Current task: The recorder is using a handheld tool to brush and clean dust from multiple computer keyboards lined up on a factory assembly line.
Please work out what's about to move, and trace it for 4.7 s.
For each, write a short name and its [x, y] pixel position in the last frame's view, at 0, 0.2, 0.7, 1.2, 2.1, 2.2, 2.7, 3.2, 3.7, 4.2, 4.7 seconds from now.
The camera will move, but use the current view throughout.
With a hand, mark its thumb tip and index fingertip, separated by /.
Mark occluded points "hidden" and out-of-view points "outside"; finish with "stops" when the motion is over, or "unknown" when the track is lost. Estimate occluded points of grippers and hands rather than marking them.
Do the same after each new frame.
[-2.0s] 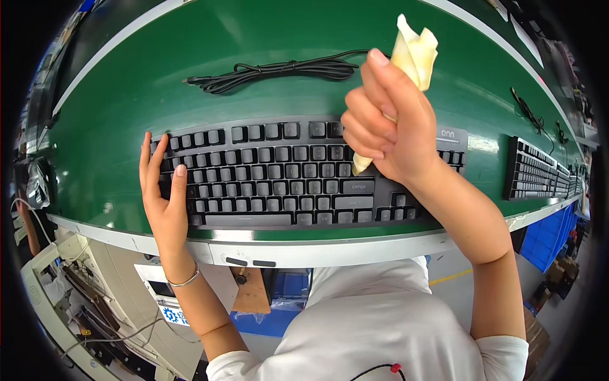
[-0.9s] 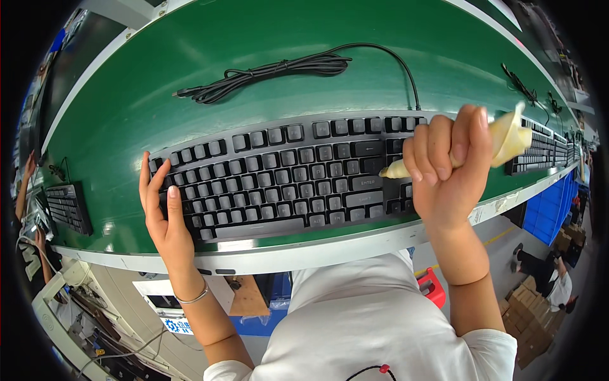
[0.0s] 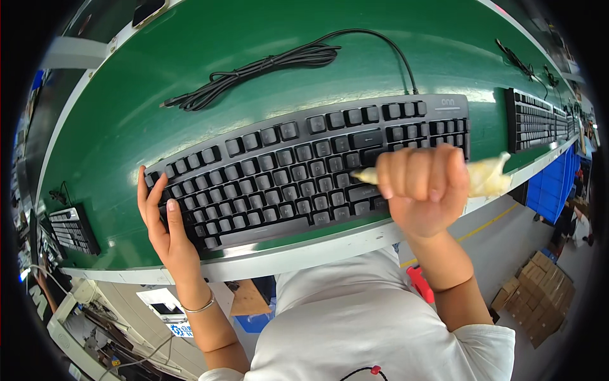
cream tape-wrapped pointed tool: [433, 176] [436, 177] [426, 157] [401, 173] [393, 143] [345, 147] [191, 215] [187, 225] [158, 224] [133, 227] [135, 231]
black wired keyboard: [309, 173] [319, 172] [323, 159] [298, 168] [312, 164] [307, 156] [349, 158] stops
left hand: [174, 200]/[168, 174] [178, 199]/[171, 173] [159, 198]/[154, 170] [167, 205]/[161, 173] [206, 190]/[184, 147] [195, 178]/[174, 137] [146, 153]/[137, 140] [152, 178]/[150, 179] [125, 203]/[126, 197] [114, 210]/[114, 202] [106, 230]/[105, 225]
right hand: [451, 149]/[438, 196] [448, 149]/[433, 196] [406, 119]/[401, 175] [411, 133]/[400, 188] [435, 91]/[423, 157] [394, 80]/[392, 154] [178, 179]/[193, 215] [178, 196]/[188, 223] [146, 193]/[157, 225] [120, 203]/[134, 227] [125, 219]/[142, 238]

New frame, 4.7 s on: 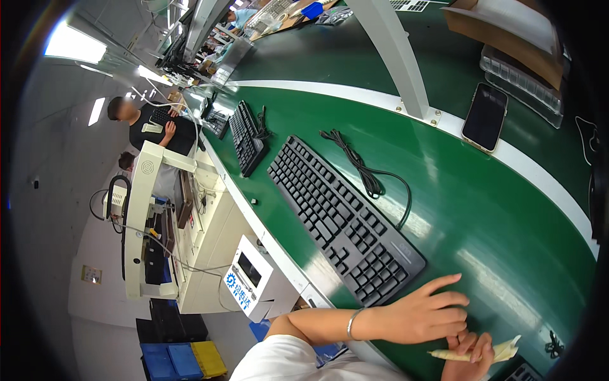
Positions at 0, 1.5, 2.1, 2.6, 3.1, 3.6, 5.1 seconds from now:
cream tape-wrapped pointed tool: [475, 355] [447, 368] [436, 352] [446, 369] hidden [471, 259] [442, 286]
black wired keyboard: [341, 219] [347, 234] [379, 216] [401, 257] [398, 261] [390, 277] [369, 260]
left hand: [454, 329]/[455, 322] [314, 144]/[310, 142] [321, 124]/[320, 119] [314, 149]/[317, 137] [309, 184]/[311, 167] [318, 204]/[328, 184] [312, 208]/[325, 188]
right hand: [489, 350]/[472, 361] [452, 347]/[439, 340] [436, 335]/[422, 315] [447, 358]/[438, 338] unknown

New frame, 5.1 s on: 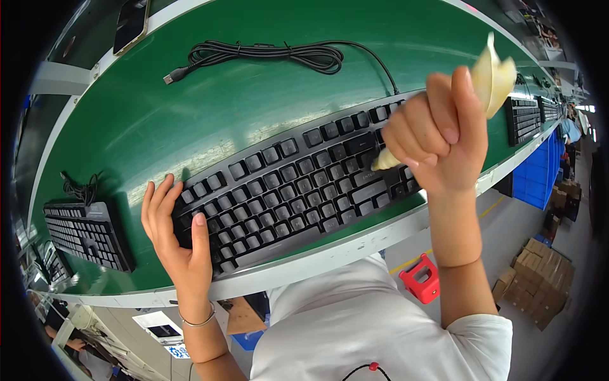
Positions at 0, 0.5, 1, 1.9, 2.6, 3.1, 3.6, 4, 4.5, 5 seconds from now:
cream tape-wrapped pointed tool: [442, 121] [442, 157] [441, 165] [422, 159] [421, 157] [474, 215] [243, 303] [59, 218] [55, 216] [62, 218]
black wired keyboard: [304, 186] [310, 180] [311, 182] [326, 188] [360, 175] [355, 152] stops
black wired keyboard: [88, 233] [88, 233] [88, 233] [88, 233] [88, 233] [120, 199] [135, 206] [134, 224] [156, 218] [157, 221]
left hand: [198, 216]/[184, 185] [200, 224]/[184, 188] [199, 227]/[187, 191] [184, 232]/[179, 208] [198, 258]/[194, 220] [93, 232]/[79, 218] [83, 198]/[82, 191] [87, 246]/[74, 230] [105, 274]/[78, 264] [108, 278]/[76, 263]
right hand: [448, 68]/[451, 136] [469, 119]/[455, 163] [472, 130]/[455, 169] [434, 125]/[411, 166] [432, 120]/[413, 159] [513, 184]/[502, 195] [328, 365]/[289, 339] [33, 178]/[50, 208] [42, 199]/[56, 213] [46, 193]/[59, 213]

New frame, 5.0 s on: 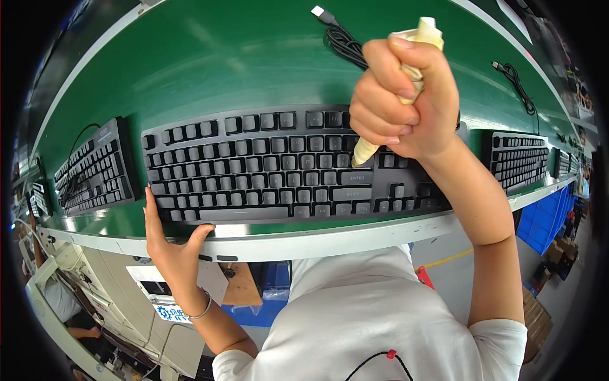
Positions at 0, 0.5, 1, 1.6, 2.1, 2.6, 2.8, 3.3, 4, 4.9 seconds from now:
cream tape-wrapped pointed tool: [397, 93] [386, 71] [470, 125] [468, 197] [469, 191] [442, 182] [429, 179] [427, 184] [451, 178] [235, 164]
black wired keyboard: [300, 167] [302, 170] [288, 172] [306, 165] [317, 170] [301, 170] [283, 171] [249, 177] [115, 236] [115, 236]
left hand: [213, 225]/[151, 190] [213, 231]/[150, 191] [207, 232]/[148, 195] [200, 239]/[141, 192] [199, 241]/[138, 191] [195, 239]/[138, 187] [192, 236]/[138, 188] [189, 235]/[140, 189] [174, 236]/[144, 185] [81, 185]/[72, 154]
right hand: [400, 37]/[427, 89] [352, 12]/[397, 75] [488, 45]/[487, 138] [529, 190]/[501, 221] [524, 174]/[503, 206] [493, 155]/[473, 190] [488, 157]/[466, 190] [488, 160]/[465, 197] [505, 169]/[491, 194] [288, 52]/[269, 159]

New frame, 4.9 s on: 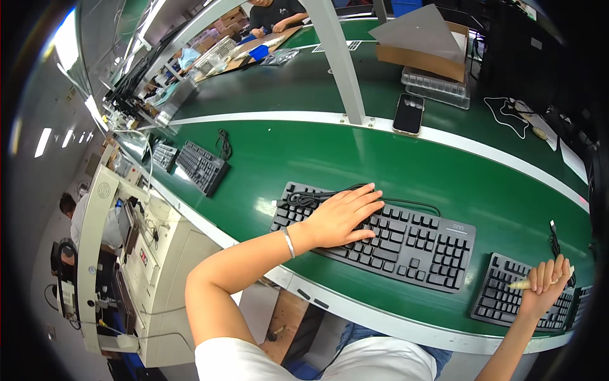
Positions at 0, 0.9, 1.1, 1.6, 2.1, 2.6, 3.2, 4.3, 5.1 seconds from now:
cream tape-wrapped pointed tool: [540, 281] [475, 287] [473, 294] [469, 297] [478, 293] [515, 290] [457, 209] [432, 195] [428, 208]
black wired keyboard: [376, 236] [375, 239] [372, 239] [383, 238] [372, 236] [377, 238] [387, 243] [385, 253] [376, 248]
left hand: [375, 234]/[380, 202] [378, 231]/[385, 203] [374, 229]/[383, 201] [325, 207]/[322, 172] [321, 169]/[166, 104] [333, 186]/[328, 169] [354, 249]/[344, 197] [328, 272]/[306, 218] [327, 271]/[306, 211]
right hand: [566, 259]/[557, 279] [466, 288]/[468, 289] [463, 295]/[466, 293] [460, 302]/[468, 285] [468, 298]/[470, 284] [505, 270]/[500, 285] [474, 169]/[466, 214] [427, 167]/[435, 204] [429, 179]/[435, 215]

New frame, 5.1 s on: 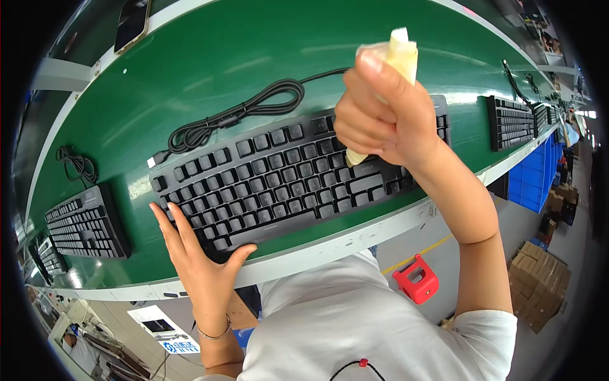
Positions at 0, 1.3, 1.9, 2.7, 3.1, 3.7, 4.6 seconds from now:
cream tape-wrapped pointed tool: [383, 98] [345, 94] [453, 150] [452, 182] [448, 203] [406, 205] [157, 215]
black wired keyboard: [300, 179] [316, 164] [305, 159] [288, 192] [260, 220] [121, 253] [121, 253]
left hand: [260, 243]/[173, 203] [250, 246]/[178, 190] [235, 255]/[176, 193] [229, 258]/[179, 201] [218, 264]/[183, 214] [173, 278]/[154, 245] [64, 209]/[64, 204]
right hand: [359, 42]/[400, 106] [303, 51]/[341, 112] [494, 124]/[472, 157] [503, 153]/[469, 194] [515, 185]/[476, 220] [472, 185]/[451, 212] [150, 232]/[164, 207]

